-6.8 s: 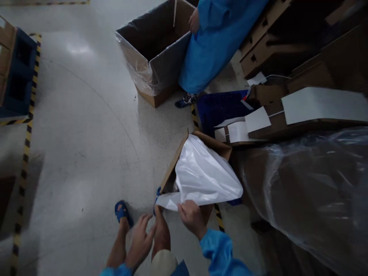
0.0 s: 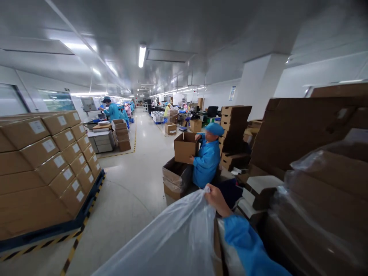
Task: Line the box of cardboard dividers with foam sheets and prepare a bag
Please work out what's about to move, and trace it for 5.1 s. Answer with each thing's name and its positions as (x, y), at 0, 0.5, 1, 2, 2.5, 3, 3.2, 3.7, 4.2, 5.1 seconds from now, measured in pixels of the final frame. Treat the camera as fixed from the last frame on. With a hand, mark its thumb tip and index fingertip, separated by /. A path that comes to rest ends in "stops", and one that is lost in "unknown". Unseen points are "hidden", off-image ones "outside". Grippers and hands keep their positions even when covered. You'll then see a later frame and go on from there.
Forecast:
translucent plastic bag: (173, 238) (151, 245) hidden hidden outside outside hidden hidden hidden hidden
right hand: (204, 194)/(207, 195) (190, 210)/(193, 211) outside/(106, 245) unknown

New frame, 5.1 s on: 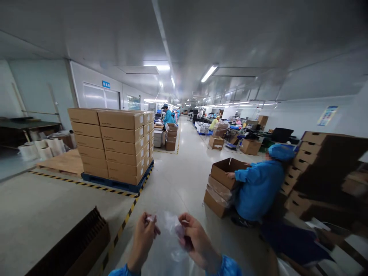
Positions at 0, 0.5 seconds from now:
translucent plastic bag: (168, 245) (173, 270)
left hand: (156, 213)/(152, 222) (167, 235)/(163, 247)
right hand: (179, 226)/(181, 222) (168, 229)/(167, 225)

